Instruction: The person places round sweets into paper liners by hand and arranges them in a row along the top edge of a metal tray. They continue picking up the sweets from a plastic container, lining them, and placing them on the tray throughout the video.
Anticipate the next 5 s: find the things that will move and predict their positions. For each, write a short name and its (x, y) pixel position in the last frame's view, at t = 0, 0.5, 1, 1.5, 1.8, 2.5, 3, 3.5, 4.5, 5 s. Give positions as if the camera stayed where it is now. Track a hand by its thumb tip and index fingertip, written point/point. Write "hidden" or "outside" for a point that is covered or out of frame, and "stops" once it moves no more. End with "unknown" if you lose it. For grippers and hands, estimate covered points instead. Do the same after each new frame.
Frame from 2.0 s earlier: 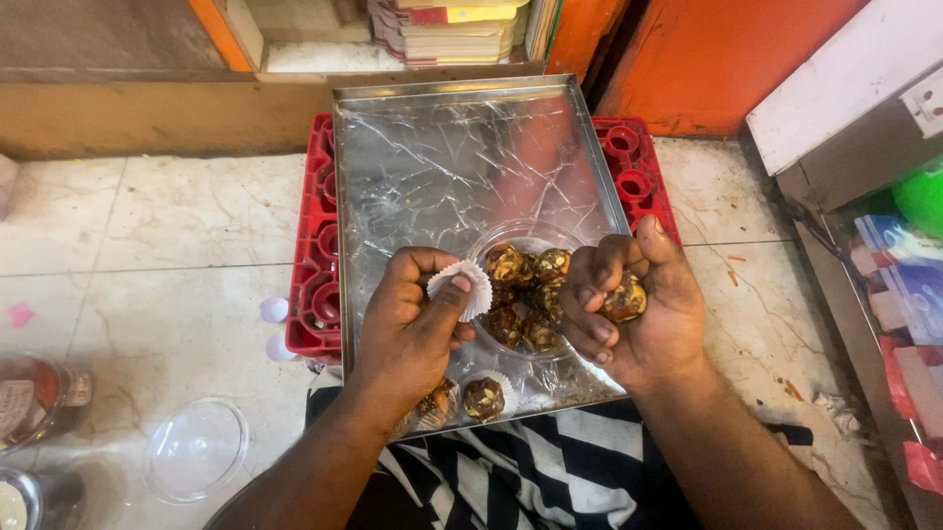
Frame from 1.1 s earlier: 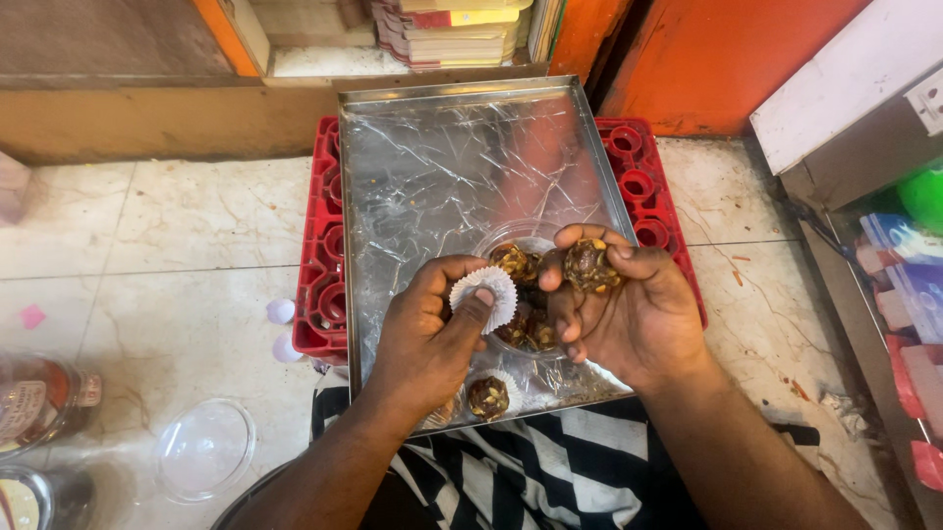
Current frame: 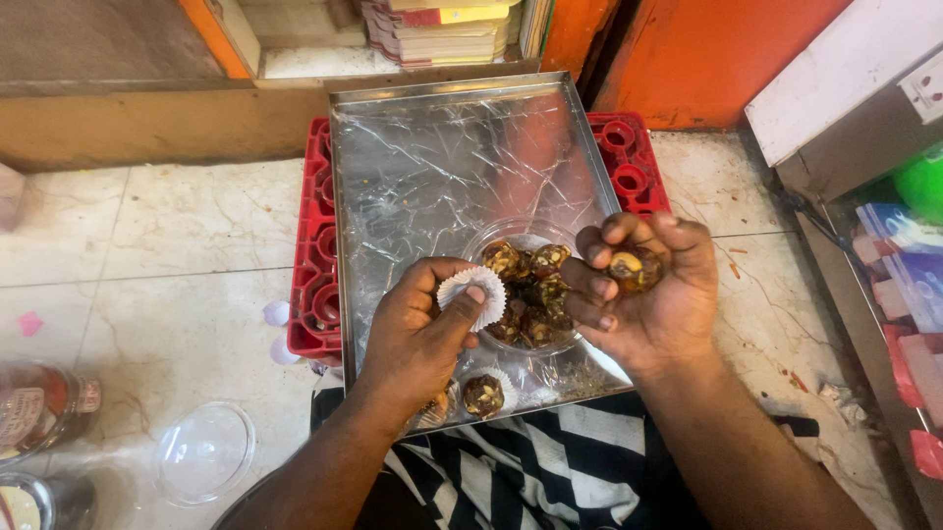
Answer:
round brown nut sweet: (634, 268) (680, 263) (642, 248) (628, 274) (631, 244) (623, 290) (630, 278) (585, 246) (622, 276) (619, 282)
white fluted paper liner: (473, 296) (473, 299) (476, 296) (476, 299) (484, 303) stops
left hand: (478, 287)/(478, 274) (474, 294)/(475, 278) (475, 290)/(474, 276) (476, 293)/(474, 278) (481, 295)/(480, 278) (488, 293)/(494, 269) (496, 300)/(496, 279) (492, 297)/(491, 270) (492, 297)/(488, 263) (485, 302)/(484, 274)
right hand: (665, 217)/(625, 242) (706, 191)/(703, 244) (687, 194)/(644, 211) (639, 195)/(629, 248) (662, 201)/(599, 224) (637, 203)/(629, 259) (653, 207)/(632, 257) (617, 219)/(571, 206) (668, 222)/(614, 239) (622, 214)/(618, 253)

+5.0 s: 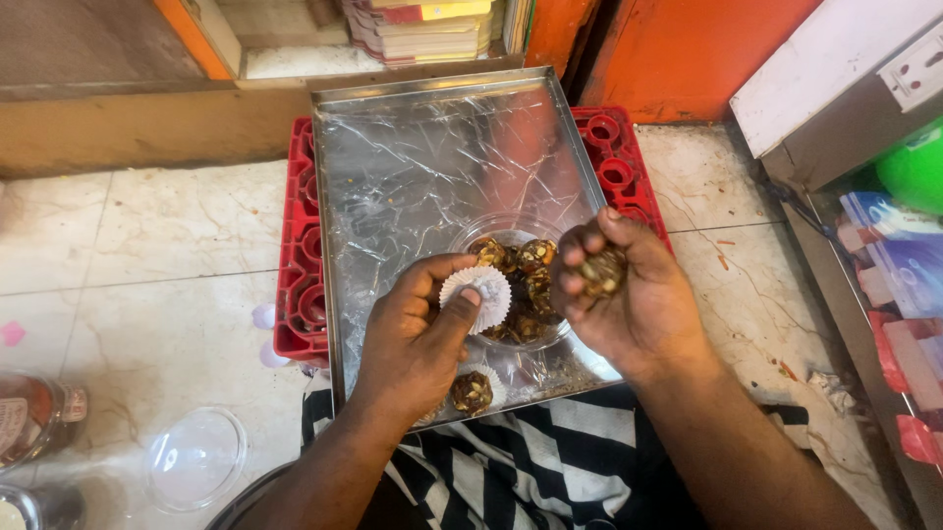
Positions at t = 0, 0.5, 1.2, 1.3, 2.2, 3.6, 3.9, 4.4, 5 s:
round brown nut sweet: (600, 272) (531, 277) (497, 300) (494, 299) (354, 106) (321, 106) stops
white fluted paper liner: (476, 297) (478, 303) (489, 305) (488, 305) (343, 116) (321, 114) stops
left hand: (471, 297)/(470, 269) (465, 297)/(457, 260) (446, 286)/(498, 269) (441, 282)/(501, 265) (372, 239)/(331, 202) (185, 227)/(178, 223) (265, 337)/(262, 328) (271, 362)/(278, 358) (297, 349)/(287, 350)
right hand: (602, 205)/(599, 243) (524, 310)/(526, 244) (515, 337)/(498, 273) (510, 344)/(502, 267) (364, 138)/(353, 86) (339, 91)/(335, 46) (408, 262)/(394, 240) (615, 278)/(615, 282) (568, 272)/(574, 271)

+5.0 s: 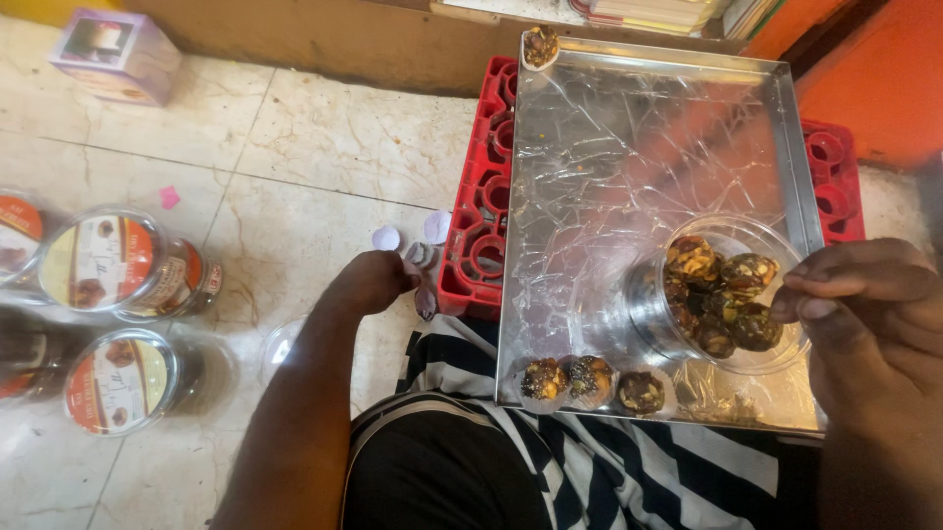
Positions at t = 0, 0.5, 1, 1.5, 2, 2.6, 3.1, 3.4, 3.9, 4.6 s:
round brown sweet with cashew: (753, 327) (753, 327) (754, 326) (755, 325) (757, 324) (804, 296) (892, 321) (831, 275) (896, 314) (937, 295)
white fluted paper liner: (411, 268) (421, 166) (839, 292) (732, 293) (681, 260) (677, 255) (705, 291) (714, 291) (718, 296) (700, 289)
left hand: (415, 280)/(402, 278) (430, 173)/(418, 164) (809, 375)/(822, 335) (719, 276)/(710, 258) (674, 245)/(647, 240) (669, 237)/(646, 236) (705, 270)/(678, 265) (712, 274)/(686, 268) (717, 277)/(690, 268) (701, 271)/(676, 267)
right hand: (824, 303)/(833, 303) (855, 262)/(855, 271) (847, 311)/(824, 244) (783, 321)/(810, 247) (718, 341)/(758, 295) (799, 295)/(798, 261) (937, 228)/(911, 303) (861, 250)/(829, 253) (924, 231)/(891, 289) outside/(900, 267)

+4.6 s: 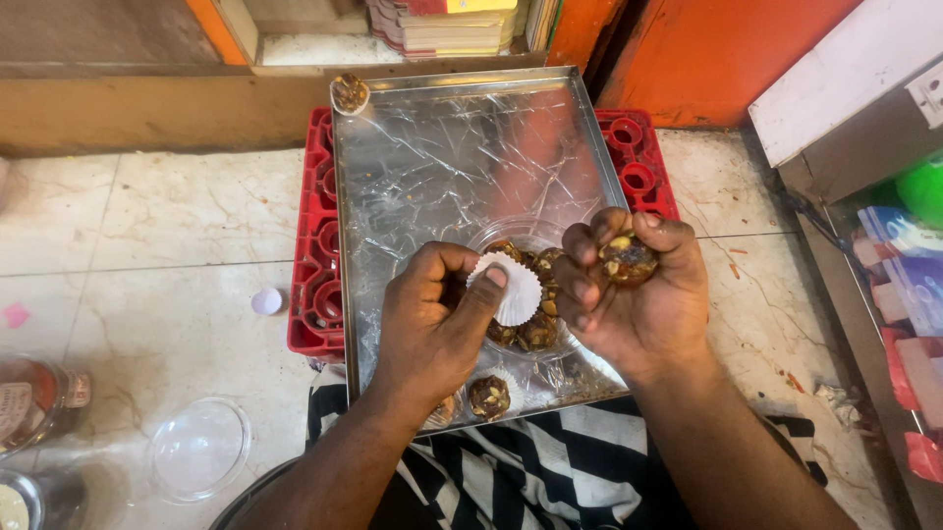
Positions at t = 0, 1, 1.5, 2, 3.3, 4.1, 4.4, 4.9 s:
round brown sweet with cashew: (626, 258) (642, 269) (597, 242) (550, 303) (437, 111) (389, 84) (386, 79) (378, 92)
white fluted paper liner: (507, 289) (508, 286) (505, 288) (521, 301) (424, 117) (382, 92) (381, 87) (381, 99)
left hand: (499, 274)/(486, 274) (500, 272)/(485, 273) (492, 275)/(464, 239) (503, 307)/(511, 276) (368, 192)/(331, 165) (386, 195)/(338, 162) (391, 200)/(350, 170) (214, 202)/(215, 203)
right hand: (641, 220)/(609, 239) (669, 195)/(646, 246) (621, 260)/(596, 206) (558, 340)/(556, 276) (444, 143)/(447, 106) (397, 111)/(397, 71) (391, 108)/(394, 68) (434, 87)/(464, 74)

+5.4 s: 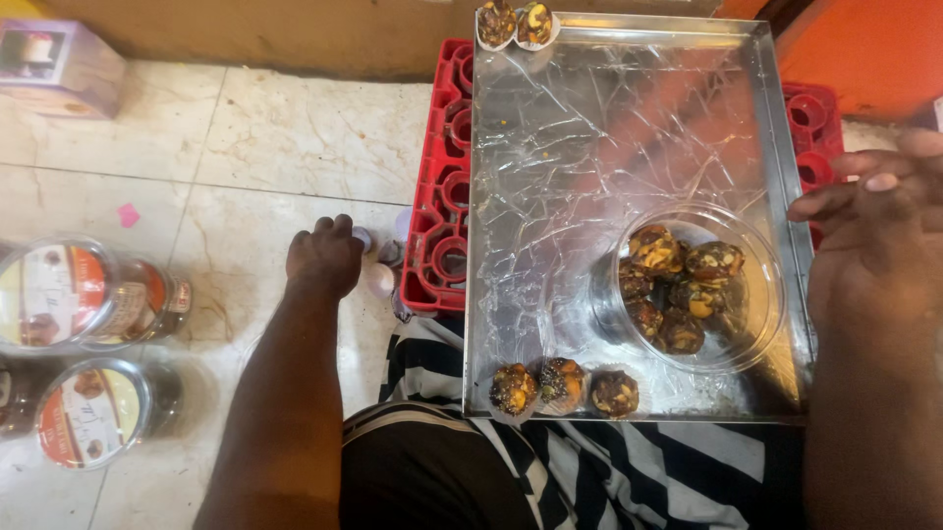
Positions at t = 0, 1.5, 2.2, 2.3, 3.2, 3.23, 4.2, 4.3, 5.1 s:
round brown nut sweet: (715, 264) hidden hidden hidden (720, 279) (724, 280) (882, 218) (936, 232) (872, 219)
white fluted paper liner: hidden (843, 230) (770, 260) (777, 266) (682, 213) (682, 213) (692, 229) (693, 228) (701, 238)
left hand: (348, 257)/(351, 255) (828, 310)/(790, 299) (769, 282)/(770, 214) (780, 302)/(774, 225) (681, 199)/(663, 195) (680, 198)/(663, 195) (695, 217)/(676, 214) (694, 218)/(675, 214) (701, 224)/(683, 222)
right hand: (877, 202)/(885, 179) (923, 274)/(857, 225) (795, 276)/(792, 230) (801, 271)/(796, 229) (718, 312)/(702, 255) (720, 312)/(709, 254) (940, 185)/(911, 193) outside/(904, 186) (928, 192)/(881, 197)

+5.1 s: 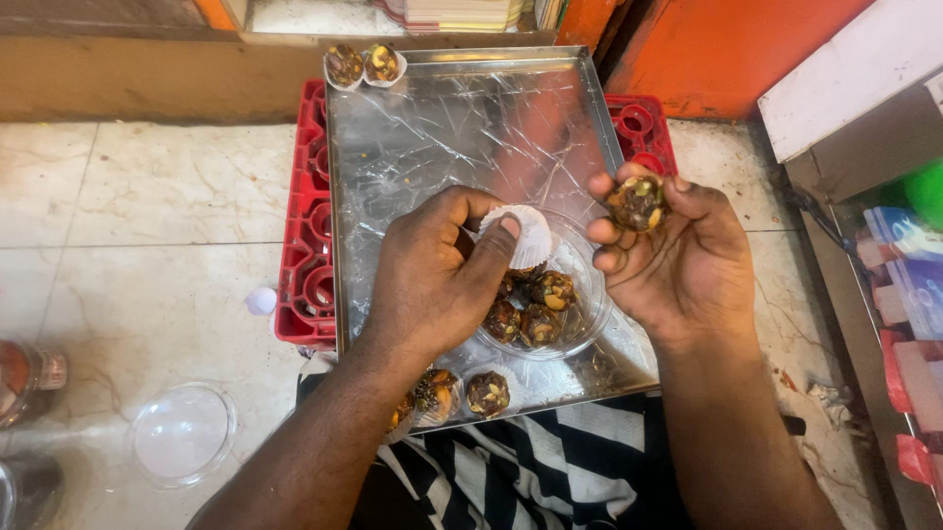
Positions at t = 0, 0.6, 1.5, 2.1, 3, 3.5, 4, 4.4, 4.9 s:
round brown nut sweet: (637, 203) (660, 247) (682, 238) (656, 230) (640, 216) (578, 265) (558, 269) (537, 138) (430, 67)
white fluted paper liner: (517, 237) (518, 237) (518, 243) (519, 236) (534, 241) (553, 282) (563, 279) (521, 144) (422, 73)
left hand: (512, 225)/(503, 225) (513, 226)/(506, 225) (514, 231)/(507, 226) (511, 238)/(495, 224) (519, 229)/(510, 207) (517, 234)/(554, 228) (516, 231)/(569, 234) (423, 167)/(414, 149) (395, 168)/(358, 128)
right hand: (671, 176)/(636, 185) (713, 154)/(677, 207) (768, 163)/(699, 224) (705, 174)/(675, 209) (614, 245)/(628, 183) (573, 308)/(564, 233) (548, 332)/(551, 233) (539, 175)/(539, 141) (436, 92)/(429, 49)

